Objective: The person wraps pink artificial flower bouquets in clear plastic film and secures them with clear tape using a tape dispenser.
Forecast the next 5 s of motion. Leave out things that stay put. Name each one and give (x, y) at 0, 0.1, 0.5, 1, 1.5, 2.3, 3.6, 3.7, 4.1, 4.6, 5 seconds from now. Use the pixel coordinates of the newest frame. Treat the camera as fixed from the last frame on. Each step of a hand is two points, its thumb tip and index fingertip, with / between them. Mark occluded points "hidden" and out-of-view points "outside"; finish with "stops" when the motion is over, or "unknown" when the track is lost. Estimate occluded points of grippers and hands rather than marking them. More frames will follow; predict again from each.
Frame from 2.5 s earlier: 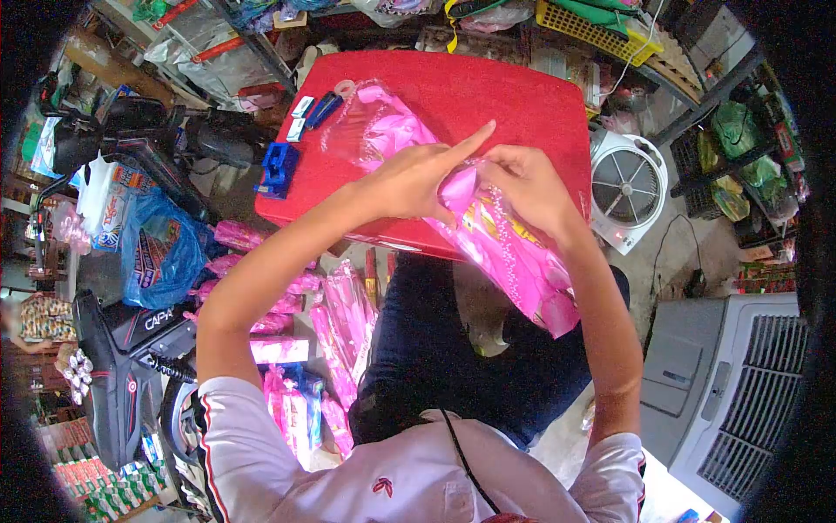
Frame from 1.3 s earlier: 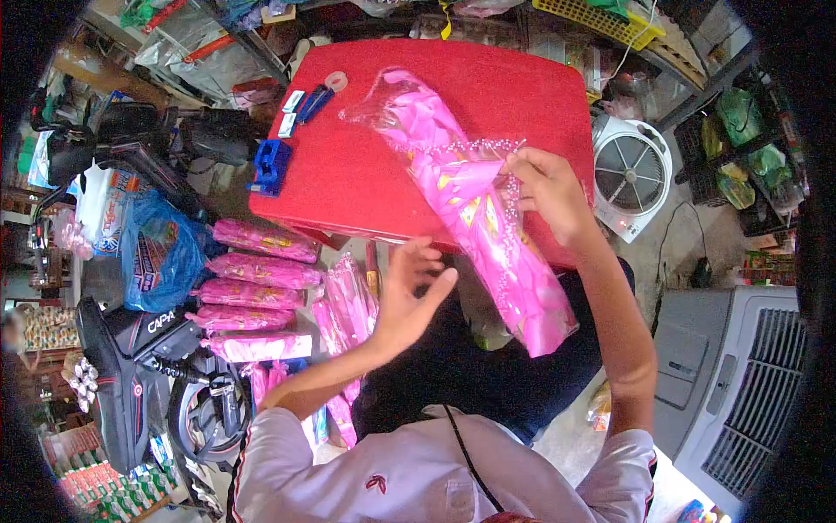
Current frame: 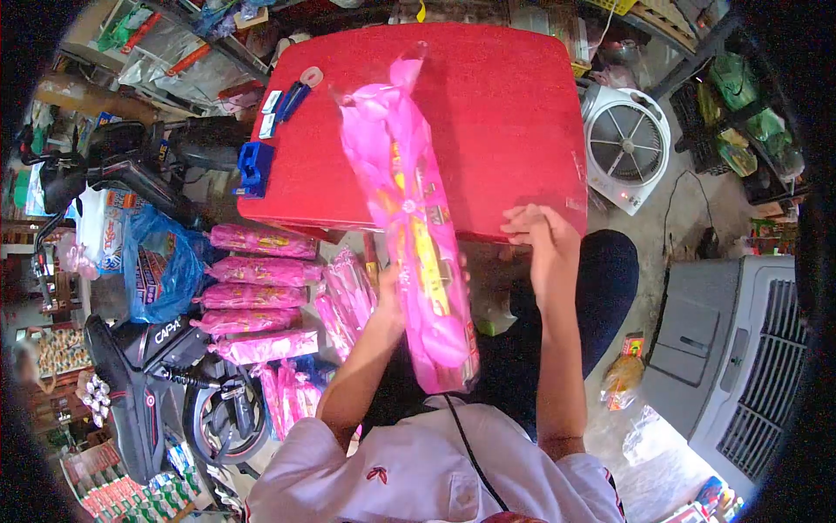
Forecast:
long pack in pink floral plastic sleeve: (413, 229) (419, 225) (422, 225) (433, 228) (432, 223) (440, 230) (490, 246) (493, 249) (491, 249) (482, 246) (483, 239)
left hand: (387, 262)/(451, 247) (401, 263)/(449, 246) (412, 263)/(447, 252) (381, 256)/(452, 247) (379, 254)/(453, 249) (382, 275)/(464, 265) (494, 269)/(482, 234) (499, 268)/(490, 235) (493, 265)/(487, 238) (501, 274)/(484, 236) (499, 280)/(481, 212)
right hand: (530, 212)/(515, 219) (504, 213)/(502, 215) (433, 188)/(436, 173) (487, 188)/(470, 188) (496, 202)/(481, 199) (499, 215)/(478, 224) (513, 274)/(505, 273) (515, 274)/(511, 279) (505, 273)/(519, 281) (506, 268)/(520, 254) (521, 274)/(519, 259)

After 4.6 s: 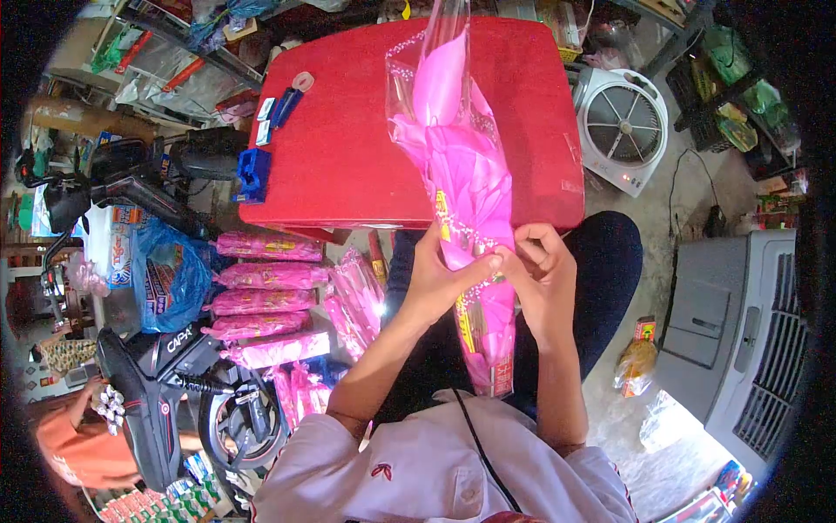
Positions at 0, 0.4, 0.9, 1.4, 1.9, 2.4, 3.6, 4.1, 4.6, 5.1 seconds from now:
long pack in pink floral plastic sleeve: (475, 233) (475, 225) (456, 264) (437, 287) (427, 290) (431, 282) (454, 311) (423, 239) (479, 225) (485, 249)
left hand: (496, 259)/(477, 223) (494, 265)/(472, 199) (441, 314)/(443, 222) (428, 327)/(436, 247) (417, 321)/(428, 247) (406, 308)/(425, 243) (417, 338)/(434, 273) (448, 282)/(422, 212) (503, 263)/(479, 190) (447, 265)/(477, 264)
right hand: (500, 253)/(514, 238) (516, 258)/(513, 243) (668, 238)/(676, 178) (678, 206)/(669, 173) (689, 175)/(649, 188) (587, 224)/(592, 242) (559, 281)/(557, 268) (460, 333)/(479, 260) (509, 262)/(515, 273) (522, 262)/(524, 279)

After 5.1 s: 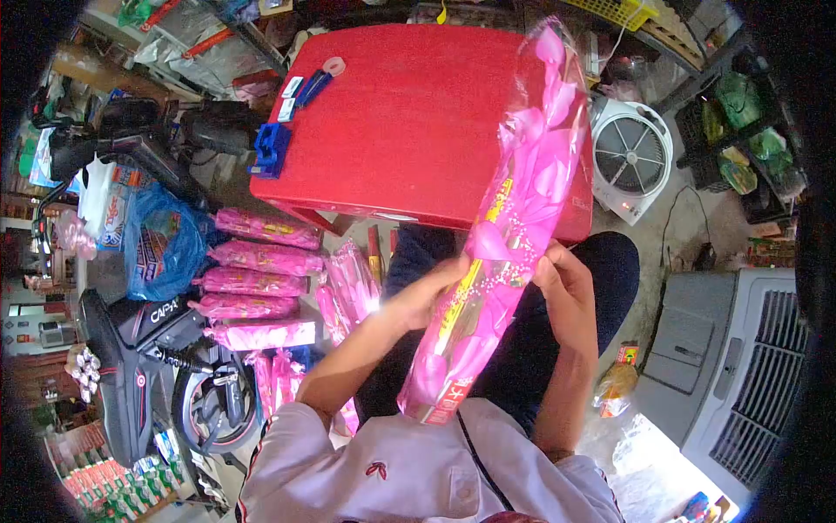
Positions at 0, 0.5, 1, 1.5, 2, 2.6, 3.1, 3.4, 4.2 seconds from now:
long pack in pink floral plastic sleeve: (503, 248) (514, 252) (519, 252) (504, 239) (492, 233) (478, 245) (470, 257) (468, 264) (516, 250)
left hand: (464, 260)/(489, 264) (458, 325)/(501, 262) (489, 320)/(495, 267) (456, 294)/(485, 261) (415, 250)/(479, 257) (448, 234)/(502, 240) (469, 282)/(508, 292) (474, 312)/(509, 322) (483, 293)/(489, 234)
right hand: (540, 262)/(539, 280) (569, 271)/(548, 256) (575, 264)/(555, 244) (560, 259)/(548, 268) (551, 247)/(536, 255) (544, 273)/(539, 285) (521, 292)/(517, 297) (519, 311)/(517, 312) (519, 305)/(528, 297)

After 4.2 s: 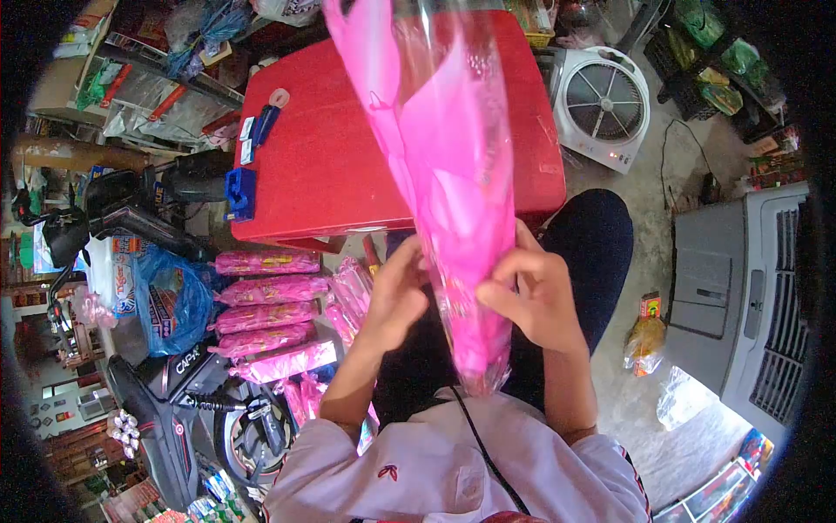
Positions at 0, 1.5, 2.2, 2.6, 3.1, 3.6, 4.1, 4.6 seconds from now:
long pack in pink floral plastic sleeve: (464, 242) (365, 212) (362, 226) (352, 213) (328, 213) (315, 232) (312, 246) (313, 244)
left hand: (433, 296)/(439, 230) (316, 181)/(339, 161) (294, 194)/(318, 167) (265, 199)/(288, 163) (241, 228)/(264, 186) (239, 262)/(255, 207) (233, 276)/(244, 221) (231, 263)/(249, 206)
right hand: (476, 300)/(488, 288) (483, 308)/(488, 240) (472, 314)/(477, 284) (510, 306)/(509, 270) (501, 306)/(518, 282) (504, 277)/(504, 274) (502, 274)/(500, 279) (476, 309)/(491, 299)

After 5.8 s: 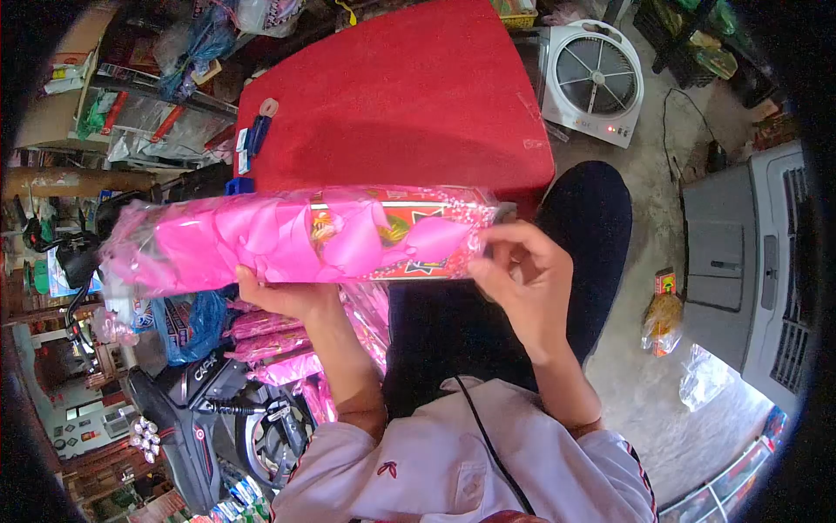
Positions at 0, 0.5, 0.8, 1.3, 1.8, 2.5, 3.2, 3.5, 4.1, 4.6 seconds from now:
long pack in pink floral plastic sleeve: (300, 238) (291, 272) (291, 265) (299, 255) (306, 249) (314, 244) (311, 234) (306, 236) (295, 253) (298, 260)
left hand: (236, 267)/(246, 218) (224, 311)/(215, 254) (221, 284)/(230, 227) (227, 276)/(240, 226) (234, 266)/(246, 218) (242, 260)/(258, 217) (237, 258)/(248, 215) (238, 261)/(252, 217) (237, 287)/(244, 236) (246, 293)/(248, 241)
right hand: (464, 266)/(484, 246) (476, 247)/(487, 243) (487, 271)/(491, 204) (471, 276)/(472, 208) (471, 272)/(481, 193) (456, 298)/(462, 220) (457, 290)/(470, 271) (456, 289)/(475, 265) (469, 257)/(483, 244) (485, 243)/(495, 232)

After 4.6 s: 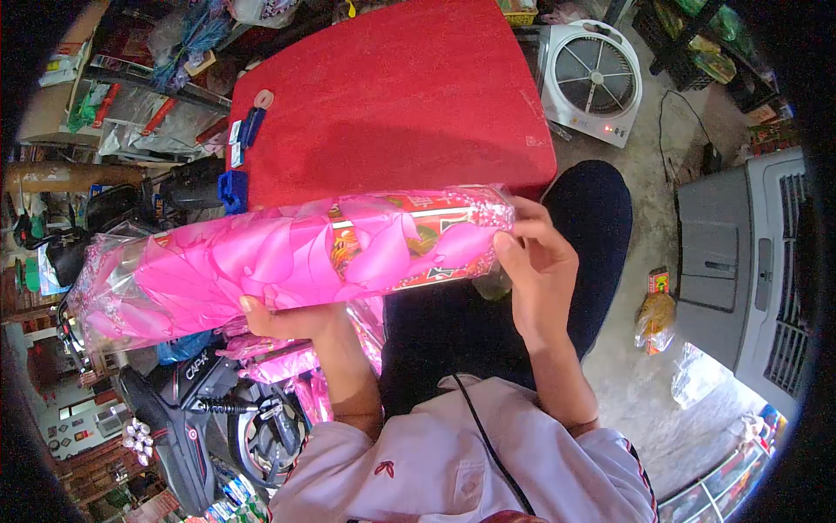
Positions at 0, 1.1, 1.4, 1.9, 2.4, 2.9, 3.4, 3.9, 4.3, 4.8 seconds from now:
long pack in pink floral plastic sleeve: (298, 258) (292, 249) (280, 249) (286, 246) (296, 272) (325, 206) (441, 208) (446, 212) (432, 223) (434, 231)
left hand: (241, 293)/(243, 237) (227, 287)/(232, 234) (217, 288)/(225, 241) (214, 278)/(225, 231) (251, 281)/(236, 238) (337, 251)/(311, 218) (433, 262)/(392, 205) (455, 279)/(418, 203) (409, 254)/(421, 211) (387, 248)/(417, 213)
right hand: (492, 242)/(503, 231) (471, 275)/(481, 252) (659, 466)/(697, 434) (633, 487)/(644, 471) (477, 255)/(458, 225) (488, 266)/(486, 235) (425, 263)/(452, 192) (450, 249)/(476, 189) (440, 247)/(455, 212) (447, 245)/(452, 217)

